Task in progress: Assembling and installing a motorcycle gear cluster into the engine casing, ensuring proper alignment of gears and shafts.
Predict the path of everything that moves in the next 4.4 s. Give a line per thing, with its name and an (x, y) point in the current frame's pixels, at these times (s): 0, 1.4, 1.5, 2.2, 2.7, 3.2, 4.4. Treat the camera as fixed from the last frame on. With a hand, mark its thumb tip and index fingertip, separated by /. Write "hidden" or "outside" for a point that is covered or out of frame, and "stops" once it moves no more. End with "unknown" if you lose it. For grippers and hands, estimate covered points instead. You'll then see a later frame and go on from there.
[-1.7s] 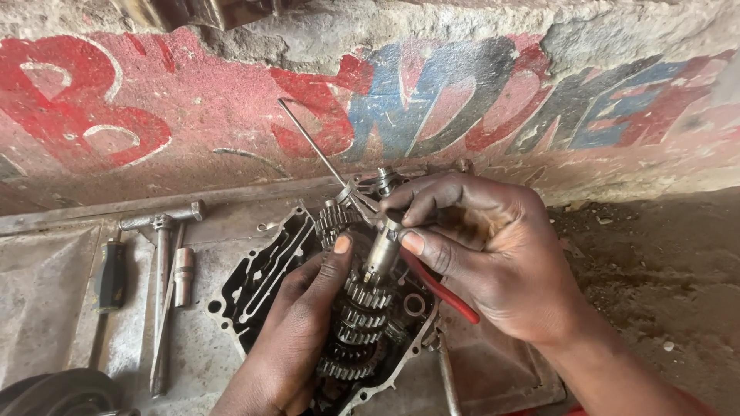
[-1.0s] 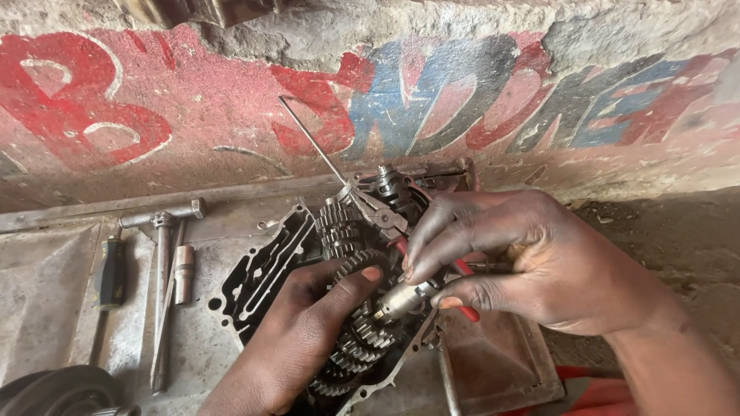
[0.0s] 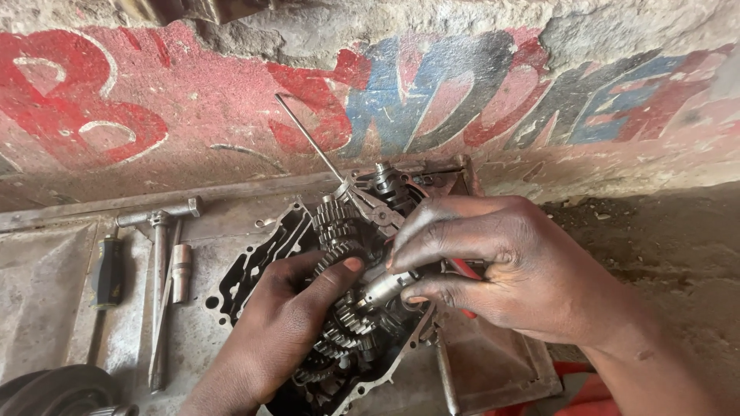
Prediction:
left hand: (357, 263)/(366, 289) (354, 262)/(357, 296) (354, 262)/(364, 293) (356, 262)/(359, 297) (359, 267)/(371, 290) (351, 261)/(343, 300) (357, 266)/(375, 283)
right hand: (401, 302)/(381, 281) (408, 289)/(393, 269) (410, 286)/(393, 268) (408, 290)/(392, 272) (413, 306)/(391, 275) (404, 288)/(384, 260) (405, 310)/(384, 274)

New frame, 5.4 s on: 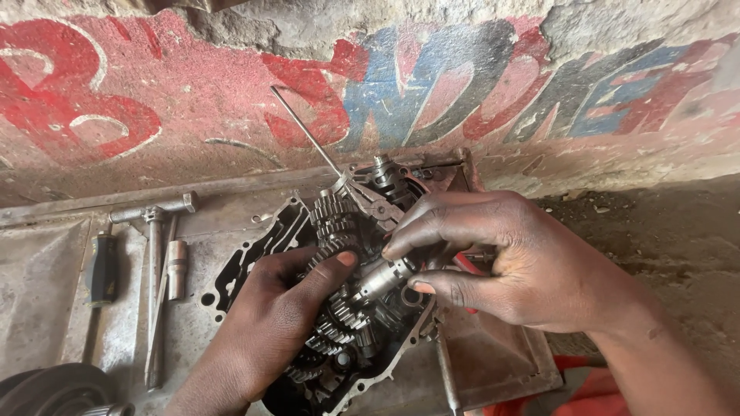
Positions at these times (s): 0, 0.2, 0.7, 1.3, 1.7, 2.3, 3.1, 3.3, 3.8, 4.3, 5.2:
steel transmission shaft with gear cluster: (343, 312) (345, 312) (346, 312) (355, 312) (356, 317) (360, 311) (352, 325) (337, 318) (332, 286) (346, 295) (336, 296)
large dark steel gear: (336, 257) (338, 256) (339, 256) (341, 257) (343, 258) (345, 256) (359, 247) (364, 239) (408, 200) (397, 223) (357, 270)
thin metal ring: (399, 270) (400, 272) (391, 276) (376, 295) (373, 304) (376, 298) hidden hidden hidden hidden hidden
left hand: (350, 257)/(355, 293) (352, 255)/(342, 298) (353, 256)/(357, 291) (354, 250)/(329, 302) (355, 253)/(353, 297) (357, 254)/(361, 293) (356, 269)/(378, 265) (343, 262)/(376, 255) (321, 244)/(338, 273) (342, 233)/(357, 284) (323, 232)/(309, 285)
right hand: (410, 286)/(387, 263) (408, 285)/(382, 270) (400, 294)/(371, 269) (385, 316)/(363, 285) (384, 318)/(359, 297) (390, 328)/(365, 279) (365, 252)/(347, 227) (378, 246)/(365, 227) (423, 201)/(412, 172) (416, 212)/(390, 191) (372, 314)/(341, 224)

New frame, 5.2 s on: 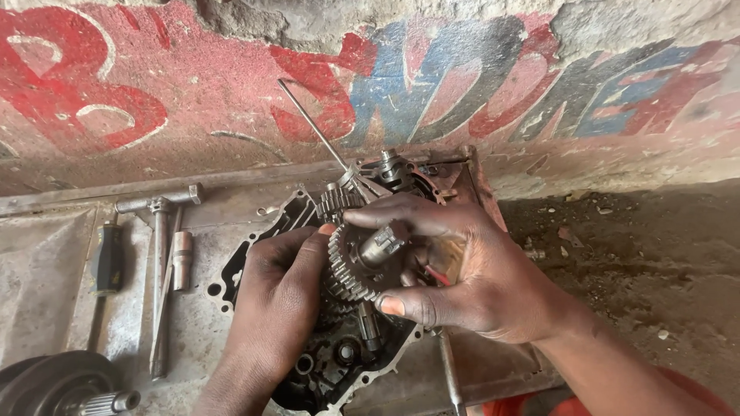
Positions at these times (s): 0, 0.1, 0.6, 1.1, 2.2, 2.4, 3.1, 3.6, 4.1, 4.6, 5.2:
steel transmission shaft with gear cluster: (342, 289) (344, 293) (346, 301) (349, 303) (357, 305) (353, 305) (352, 303) (356, 294) (359, 295) (366, 296) (367, 292)
large dark steel gear: (367, 261) (369, 265) (371, 287) (372, 297) (390, 286) (387, 285) (383, 294) (382, 272) (381, 264) (392, 269) (384, 263)
left hand: (330, 225)/(316, 277) (330, 226)/(329, 277) (338, 246)/(316, 291) (338, 245)/(314, 293) (359, 271)/(381, 273) (365, 272)/(390, 268) (325, 285)/(363, 262) (343, 246)/(371, 277) (346, 281)/(384, 269) (372, 298)/(399, 272) (364, 284)/(395, 245)
right hand: (382, 305)/(351, 216) (381, 310)/(350, 221) (393, 332)/(342, 252) (394, 336)/(344, 262) (394, 320)/(360, 262) (398, 321)/(359, 259) (389, 345)/(349, 270) (388, 319)/(356, 237) (407, 290)/(368, 234) (412, 275)/(384, 252) (402, 265)/(384, 235)

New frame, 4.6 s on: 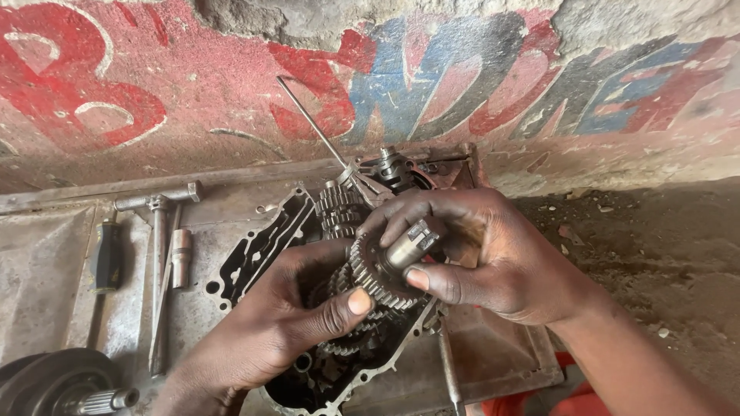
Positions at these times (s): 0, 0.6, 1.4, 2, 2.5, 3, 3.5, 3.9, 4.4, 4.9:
steel transmission shaft with gear cluster: (364, 295) (366, 291) (363, 302) (371, 302) (356, 293) (376, 306) (377, 310) (383, 315) (328, 270) (331, 272)
large dark steel gear: (391, 267) (382, 261) (378, 256) (382, 257) (365, 232) (394, 215) (397, 222) (422, 194) (386, 230) (393, 232)
left hand: (370, 296)/(398, 271) (362, 282)/(394, 243) (354, 266)/(396, 247) (361, 277)/(396, 248) (336, 243)/(381, 221) (360, 260)/(403, 221) (371, 265)/(393, 216) (382, 279)/(396, 238) (374, 250)/(354, 231) (380, 254)/(359, 228)
right hand: (411, 273)/(383, 250) (401, 264)/(383, 233) (408, 250)/(385, 226) (411, 255)/(386, 225) (391, 268)/(409, 209) (414, 255)/(416, 204) (405, 239)/(393, 196) (431, 202)/(418, 188) (384, 241)/(377, 208) (386, 242)/(379, 231)

